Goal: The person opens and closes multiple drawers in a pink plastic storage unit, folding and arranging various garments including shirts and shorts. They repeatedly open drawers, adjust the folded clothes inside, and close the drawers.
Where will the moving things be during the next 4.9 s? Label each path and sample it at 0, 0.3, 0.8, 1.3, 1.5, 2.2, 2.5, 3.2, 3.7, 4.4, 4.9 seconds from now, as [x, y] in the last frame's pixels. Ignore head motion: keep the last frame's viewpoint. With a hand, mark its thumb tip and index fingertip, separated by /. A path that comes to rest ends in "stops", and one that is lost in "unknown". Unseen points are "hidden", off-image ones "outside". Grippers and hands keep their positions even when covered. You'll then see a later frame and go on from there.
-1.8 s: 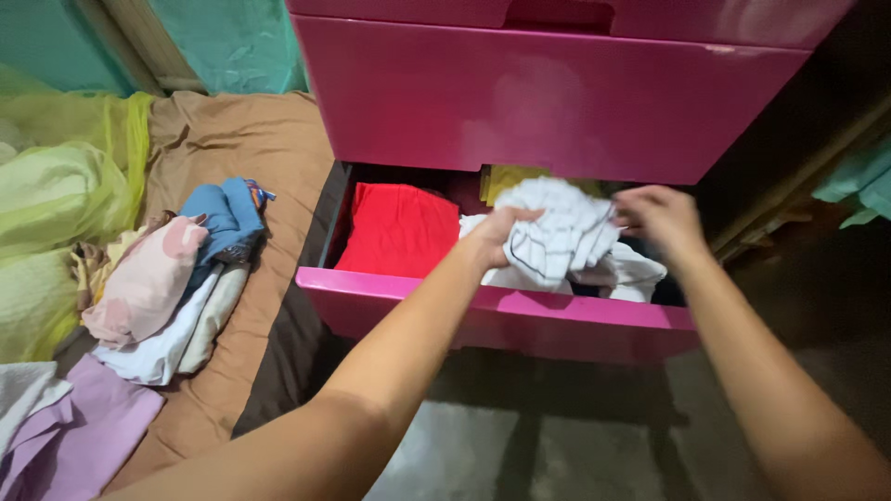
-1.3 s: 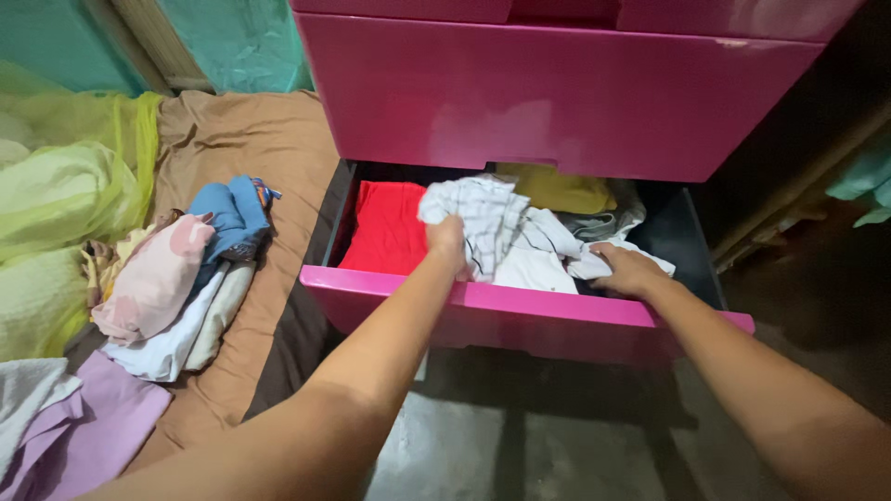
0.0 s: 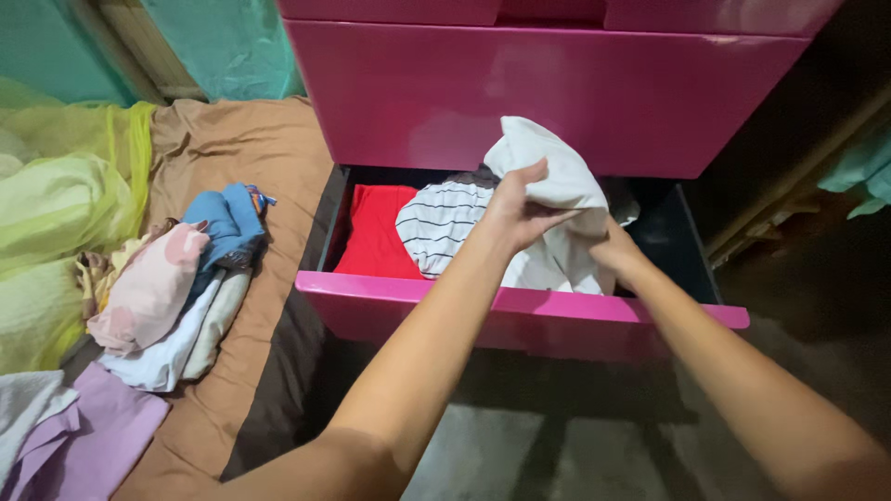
folded off-white garment: [554, 188] [544, 205] [478, 229] [478, 228] [477, 229] [474, 234] [473, 231] [471, 234] [472, 232] [574, 220] [598, 244]
folded black garment: hidden [589, 273] [589, 273] [602, 268] [600, 267] [590, 251] [613, 212] [590, 250] [600, 250] [568, 270] [568, 270]
left hand: [537, 166]/[551, 171] [520, 208]/[529, 209] [463, 233]/[469, 228] [458, 239]/[462, 230] [456, 238]/[461, 231] [455, 245]/[460, 242] [455, 242]/[461, 238] [457, 242]/[460, 235] [457, 240]/[457, 233] [484, 250]/[488, 255] [406, 236]/[392, 244]
right hand: [574, 236]/[575, 202] [586, 165]/[552, 162] [599, 249]/[608, 242] [608, 292]/[618, 298] [606, 290]/[621, 292] [608, 216]/[613, 224] [701, 164]/[696, 179] [623, 238]/[640, 245] [572, 240]/[589, 254] [615, 187]/[602, 185] [597, 250]/[599, 245]

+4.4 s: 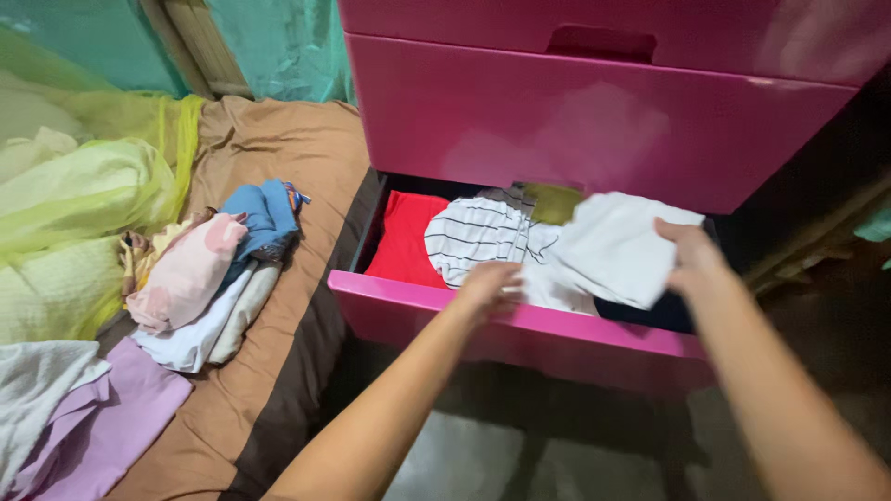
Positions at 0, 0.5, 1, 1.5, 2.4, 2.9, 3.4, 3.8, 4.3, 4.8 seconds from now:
white shirt with black stripes: [477, 239] [480, 242] [491, 243] [503, 242] [644, 268] [645, 263] [596, 253] [624, 239] [646, 262] [631, 262]
folded off-white garment: [624, 246] [636, 272] [641, 275] [688, 307] [688, 307] [688, 307] [688, 307] [688, 307] hidden hidden
folded bright white shirt: [554, 289] [554, 289] [554, 289] [554, 289] [554, 289] [554, 289] [554, 289] [554, 289] [561, 263] [549, 266]
left hand: [515, 267]/[517, 272] [437, 244]/[423, 251] [471, 256]/[440, 256] [482, 242]/[491, 239] [520, 235]/[490, 219] [510, 243]/[490, 242] [537, 198]/[561, 210] [517, 246]/[511, 250] [508, 279]/[498, 276] [505, 275]/[497, 273]
right hand: [652, 217]/[639, 215] [625, 279]/[626, 274] [611, 291]/[614, 288] [525, 249]/[520, 255] [662, 246]/[649, 248] [665, 242]/[651, 245] [622, 218]/[598, 220] [654, 227]/[641, 223] [672, 255]/[667, 249] [590, 294]/[620, 252]

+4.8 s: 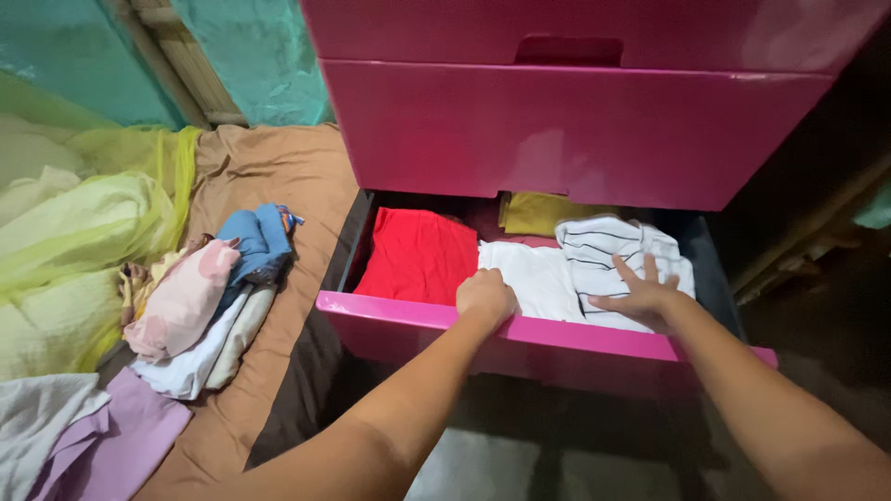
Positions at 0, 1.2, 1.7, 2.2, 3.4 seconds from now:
pink plastic drawer: [537, 344] [537, 344] [537, 344] [540, 349] [567, 300]
left hand: [501, 286]/[494, 284] [506, 285]/[500, 256] [461, 301]/[422, 256] [436, 302]/[395, 254] [465, 242]/[425, 202]
right hand: [589, 301]/[617, 255] [531, 302]/[535, 257] [557, 310]/[577, 266] [585, 337]/[615, 292] [606, 271]/[632, 222]

